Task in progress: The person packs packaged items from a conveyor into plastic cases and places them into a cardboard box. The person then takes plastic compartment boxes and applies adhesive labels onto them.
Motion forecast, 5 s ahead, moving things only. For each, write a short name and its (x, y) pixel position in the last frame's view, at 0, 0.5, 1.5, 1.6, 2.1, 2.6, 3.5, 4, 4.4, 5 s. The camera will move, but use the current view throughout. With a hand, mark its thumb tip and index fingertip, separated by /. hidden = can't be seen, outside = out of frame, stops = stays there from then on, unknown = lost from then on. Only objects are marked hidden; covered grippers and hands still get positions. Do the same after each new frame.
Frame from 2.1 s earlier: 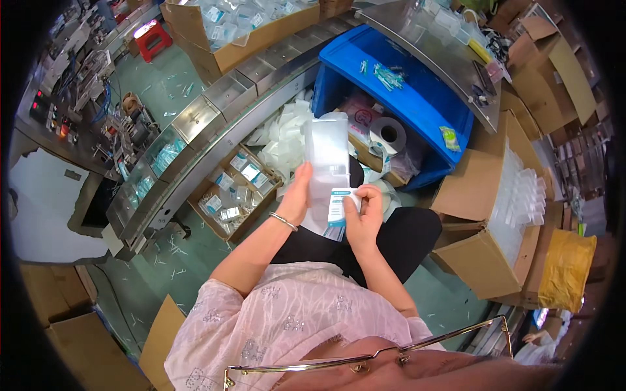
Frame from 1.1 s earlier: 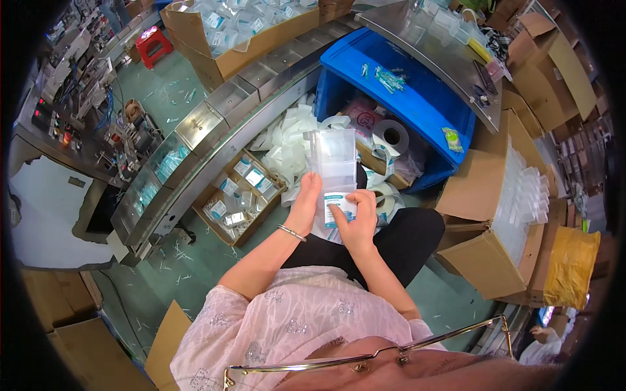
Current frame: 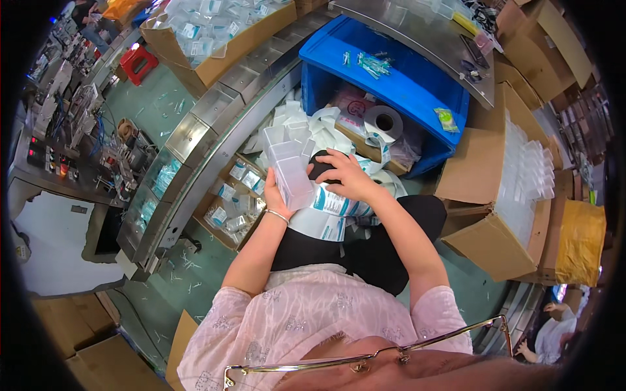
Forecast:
short stack of clear plastic cases: (288, 168) (292, 169) (283, 166) (280, 166) (285, 181) (287, 182) (213, 158) (152, 154) (272, 184) (283, 183)
clear flip-lid plastic case: (296, 193) (299, 195) (293, 199) (284, 206) (288, 219) (289, 219) (342, 199) (227, 176) (160, 161) (160, 161)
narrow white and teal label: hidden (326, 201) (385, 216) (365, 223) (312, 217) (313, 217) hidden hidden hidden hidden
strip of label backing paper: (326, 210) (329, 211) (329, 209) (363, 209) (363, 209) (363, 209) (363, 209) (300, 210) (308, 212) (318, 211)
left hand: (271, 167)/(295, 158) (273, 167)/(299, 159) (265, 166)/(296, 158) (268, 167)/(306, 157) (287, 172)/(318, 166) (290, 173)/(322, 168) (196, 179)/(233, 146) (155, 156)/(147, 166) (262, 193)/(277, 181) (261, 185)/(284, 173)
right hand: (330, 190)/(323, 185) (332, 192)/(325, 188) (396, 226)/(400, 220) (384, 213)/(395, 198) (314, 207)/(324, 196) (306, 213)/(321, 196) (338, 220)/(352, 185) (335, 218)/(329, 211) (322, 214)/(312, 201) (326, 207)/(317, 203)

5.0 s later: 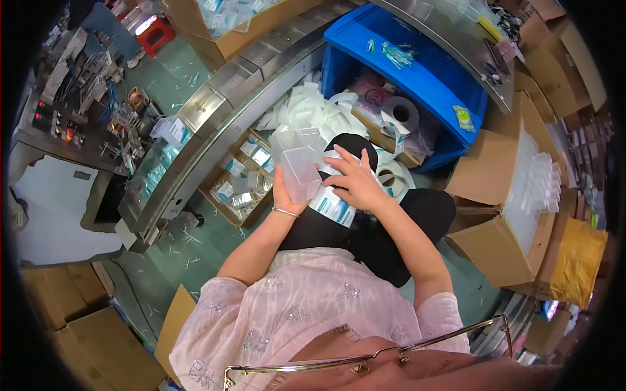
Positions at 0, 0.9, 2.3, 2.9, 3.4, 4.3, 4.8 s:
short stack of clear plastic cases: (298, 164) (320, 163) (338, 163) (308, 154) (309, 154) (302, 178) (296, 179)
clear flip-lid plastic case: (303, 183) (327, 189) (342, 183) (311, 171) (311, 173) (304, 202) (298, 203)
white and teal label: (332, 205) (363, 227) (343, 184) (295, 164) (297, 165) hidden hidden
narrow white and teal label: hidden hidden hidden (340, 184) (393, 188) (325, 200) (315, 195)
strip of label backing paper: (333, 195) (350, 193) (350, 193) (340, 196) (345, 195) (370, 195) (370, 195)
left hand: (276, 163)/(300, 154) (307, 154)/(314, 145) (316, 158)/(323, 150) (285, 143)/(316, 138) (287, 142)/(316, 137) (289, 148)/(333, 143) (293, 151)/(332, 151)
right hand: (340, 192)/(332, 187) (381, 211)/(387, 208) (371, 174)/(383, 165) (346, 175)/(341, 165) (395, 202)/(397, 199) (326, 192)/(340, 179) (321, 198)/(336, 177)

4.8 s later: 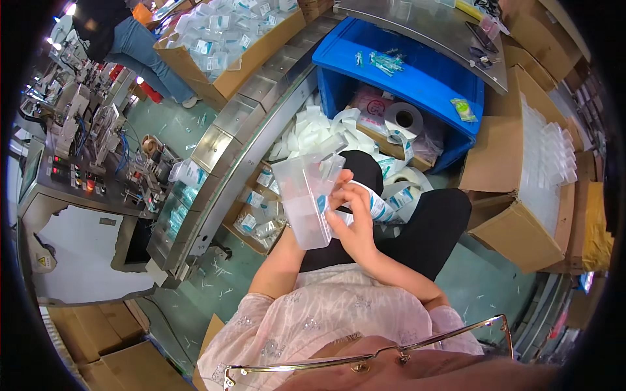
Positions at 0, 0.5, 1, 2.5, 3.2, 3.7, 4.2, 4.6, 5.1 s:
short stack of clear plastic cases: (305, 200) (339, 178) (237, 170) (310, 187) (349, 192) (347, 190) (311, 173) (317, 176) (323, 176)
clear flip-lid plastic case: (311, 223) (340, 213) (346, 221) hidden hidden hidden hidden hidden hidden
white and teal label: hidden hidden hidden (376, 248) (352, 205) (349, 203) (304, 177) (308, 178) (317, 180)
narrow white and teal label: hidden hidden hidden hidden hidden hidden hidden (351, 201) (400, 194)
strip of label backing paper: (375, 204) (375, 204) (375, 204) (375, 204) (375, 204) (375, 204) (342, 213) (348, 214) (353, 214)
left hand: (298, 175)/(335, 169) (328, 194)/(324, 167) (249, 183)/(259, 166) (296, 187)/(307, 173) (323, 177)/(330, 169) (324, 180)/(328, 170) (279, 163)/(302, 152) (293, 168)/(314, 158) (295, 170)/(317, 161)
right hand: (330, 215)/(341, 193) (352, 206)/(357, 183) (347, 235)/(360, 196) (391, 236)/(395, 231) (346, 202)/(364, 188) (348, 203)/(361, 191) (341, 199)/(340, 182) (355, 193)/(347, 186) (411, 209)/(411, 206)

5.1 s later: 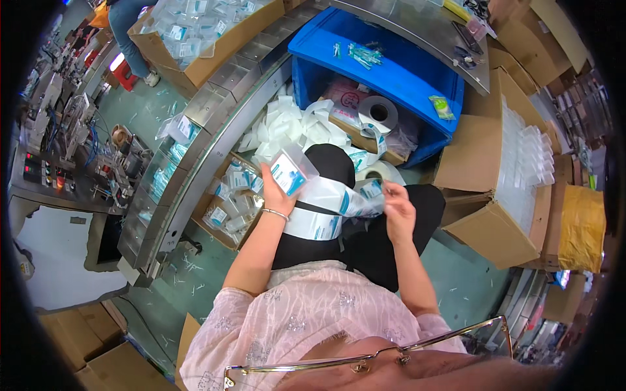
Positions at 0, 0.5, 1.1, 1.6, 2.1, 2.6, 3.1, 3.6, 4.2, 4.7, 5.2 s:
short stack of clear plastic cases: (292, 170) (282, 206) (274, 216) (268, 215) (143, 154) hidden hidden hidden (155, 167) stops
long stack of clear plastic cases: hidden hidden hidden hidden hidden (536, 163) (532, 164) (483, 197) (269, 181) (264, 164) (252, 141)
clear flip-lid plastic case: hidden hidden hidden hidden hidden hidden hidden (417, 175) (292, 233) (279, 212) (287, 201)
narrow white and teal label: (373, 191) (331, 207) (300, 214) (289, 205) hidden hidden hidden hidden hidden hidden hidden
white and teal label: hidden hidden hidden hidden hidden hidden hidden hidden hidden (318, 222) (346, 251)
strip of label backing paper: (324, 209) (317, 208) (317, 208) (317, 208) (317, 208) (317, 208) (317, 208) (317, 208) (319, 206) (315, 210) (309, 222)
left hand: (264, 164)/(286, 155) (254, 176)/(281, 158) (253, 177)/(299, 162) (249, 177)/(284, 158) (144, 164)/(132, 160) (212, 175)/(198, 163) (244, 160)/(234, 138) (371, 158)/(376, 152) (254, 200)/(287, 187) (250, 182)/(283, 171) (252, 166)/(267, 158)
right hand: (385, 206)/(385, 203) (336, 192)/(341, 184) (299, 209)/(310, 192) (291, 220)/(314, 184) (396, 215)/(410, 194) (513, 171)/(523, 164) (527, 161)/(532, 166) (538, 225)/(548, 223) (351, 217)/(350, 214) (321, 212)/(316, 209) (361, 237)/(364, 232)

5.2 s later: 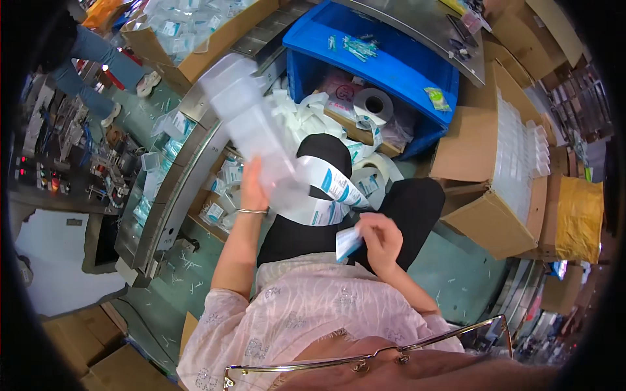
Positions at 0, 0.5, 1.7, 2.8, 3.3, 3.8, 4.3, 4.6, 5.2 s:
long stack of clear plastic cases: (252, 132) (312, 126) (257, 130) (266, 130) (273, 138) (264, 133) (266, 128) (157, 145) (263, 170)
clear flip-lid plastic case: (287, 194) (330, 190) (279, 177) (283, 201) (287, 210) (281, 210) (317, 197) (267, 194) hidden
white and teal label: (348, 242) (329, 193) (263, 173) hidden hidden hidden (307, 203) hidden hidden
narrow white and teal label: hidden hidden (319, 183) (336, 213) (308, 205) (296, 200) hidden hidden hidden
strip of label backing paper: (326, 195) (326, 195) (317, 197) (354, 187) (354, 187) (354, 187) (354, 187) (354, 187) (316, 199)
left hand: (251, 158)/(266, 150) (306, 157)/(306, 150) (242, 148)/(269, 135) (270, 156)/(296, 141) (289, 158)/(317, 157) (279, 156)/(307, 145) (269, 158)/(281, 140) (170, 174)/(183, 143) (249, 183)/(277, 172)
right hand: (362, 229)/(366, 223) (324, 192)/(340, 178) (322, 178)/(311, 170) (346, 190)/(354, 181) (309, 198)/(319, 185) (304, 214)/(317, 185) (312, 216)/(332, 179) (285, 239)/(290, 183) (318, 202)/(305, 198)

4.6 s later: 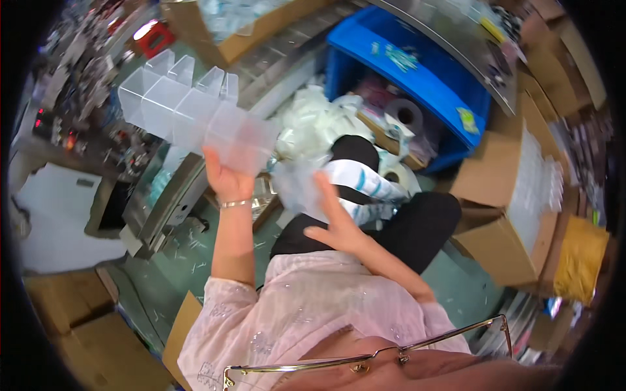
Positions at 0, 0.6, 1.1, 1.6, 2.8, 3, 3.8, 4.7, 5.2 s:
long stack of clear plastic cases: (196, 117) (293, 161) (292, 161) (338, 136) (306, 132) (297, 137) (301, 131) (312, 144) (294, 137)
white and teal label: hidden (333, 209) (334, 221) (356, 195) (313, 181) (301, 172) hidden hidden hidden
narrow white and teal label: hidden hidden hidden hidden hidden (349, 183) (387, 224) (335, 201) (319, 191)
strip of label backing paper: (357, 193) (342, 197) (344, 192) (343, 215) (351, 195) (347, 197) (380, 198) stops
left hand: (202, 149)/(219, 122) (276, 172)/(305, 166) (277, 173)/(307, 167) (319, 153)/(325, 144) (290, 150)/(315, 146) (281, 147)/(311, 141) (289, 142)/(318, 130) (320, 156)/(347, 150) (306, 154)/(329, 136)
right hand: (307, 233)/(321, 178) (342, 201)/(330, 195) (348, 231)/(350, 228) (372, 187)/(379, 181) (367, 177)/(361, 164) (351, 176)/(348, 165) (405, 205)/(414, 196) (336, 196)/(350, 183) (308, 226)/(327, 177)

